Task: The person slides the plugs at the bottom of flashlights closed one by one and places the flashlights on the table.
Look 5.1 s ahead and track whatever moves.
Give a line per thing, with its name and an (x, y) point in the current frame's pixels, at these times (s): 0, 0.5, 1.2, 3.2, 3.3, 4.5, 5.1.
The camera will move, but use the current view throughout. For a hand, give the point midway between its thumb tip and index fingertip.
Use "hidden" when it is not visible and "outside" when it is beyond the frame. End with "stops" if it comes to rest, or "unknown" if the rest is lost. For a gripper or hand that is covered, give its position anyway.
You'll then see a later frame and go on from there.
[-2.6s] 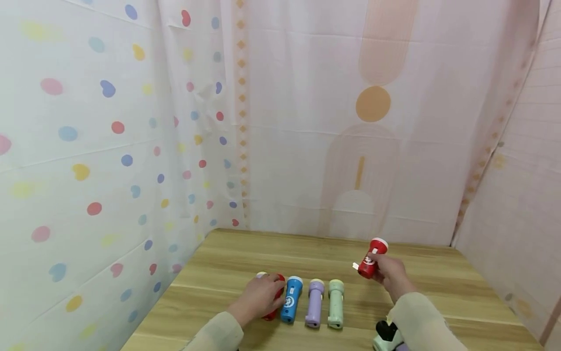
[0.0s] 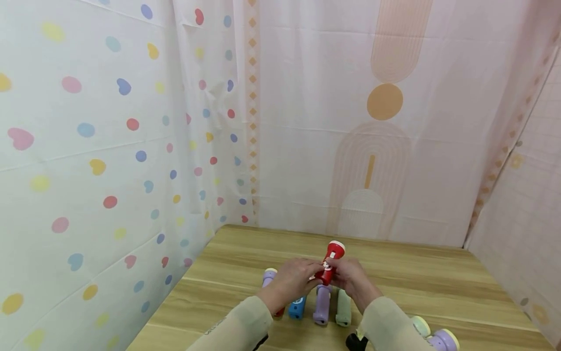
red flashlight with white rim and logo: (331, 262) (331, 261) (351, 261) (367, 301) stops
lavender flashlight: (439, 342) (439, 342) (439, 342) (439, 342) (439, 342) (427, 332) (410, 265)
left hand: (312, 274) (311, 275) (296, 279) (272, 294) stops
right hand: (314, 261) (313, 260) (335, 259) (390, 305) unknown

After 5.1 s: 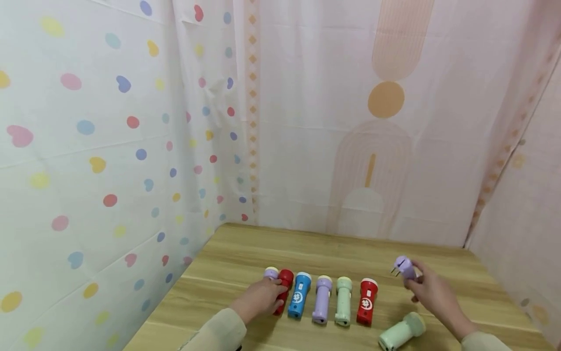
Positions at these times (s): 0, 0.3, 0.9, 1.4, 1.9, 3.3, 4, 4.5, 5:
lavender flashlight: (408, 271) (411, 252) (397, 256) (381, 260) (350, 262) (331, 268) (333, 267) (339, 264) (363, 259)
left hand: (272, 294) (272, 294) (272, 294) (275, 293) (302, 275) (310, 278) (314, 279) (312, 279) (291, 280)
right hand: (391, 269) (394, 249) (381, 255) (366, 253) (334, 257) (316, 266) (317, 264) (324, 262) (347, 258)

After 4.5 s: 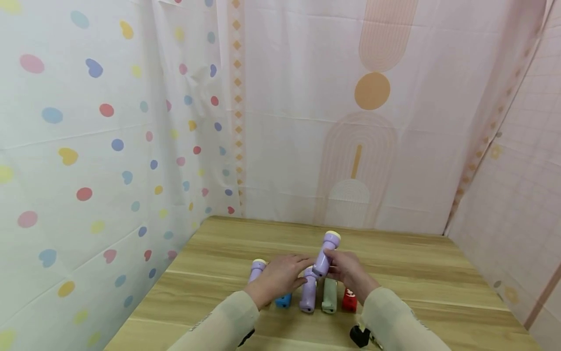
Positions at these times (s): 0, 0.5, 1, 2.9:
lavender flashlight: (325, 254) (349, 248) (371, 254) (378, 286)
left hand: (299, 269) (278, 271) (266, 281) (261, 290)
right hand: (311, 253) (334, 248) (356, 253) (369, 280)

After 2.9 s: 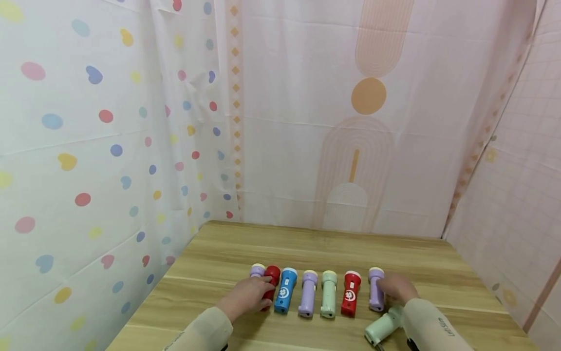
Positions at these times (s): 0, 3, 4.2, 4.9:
pale green flashlight: (385, 326) hidden (357, 265) (333, 260)
left hand: (259, 295) (261, 297) (280, 283) (311, 271)

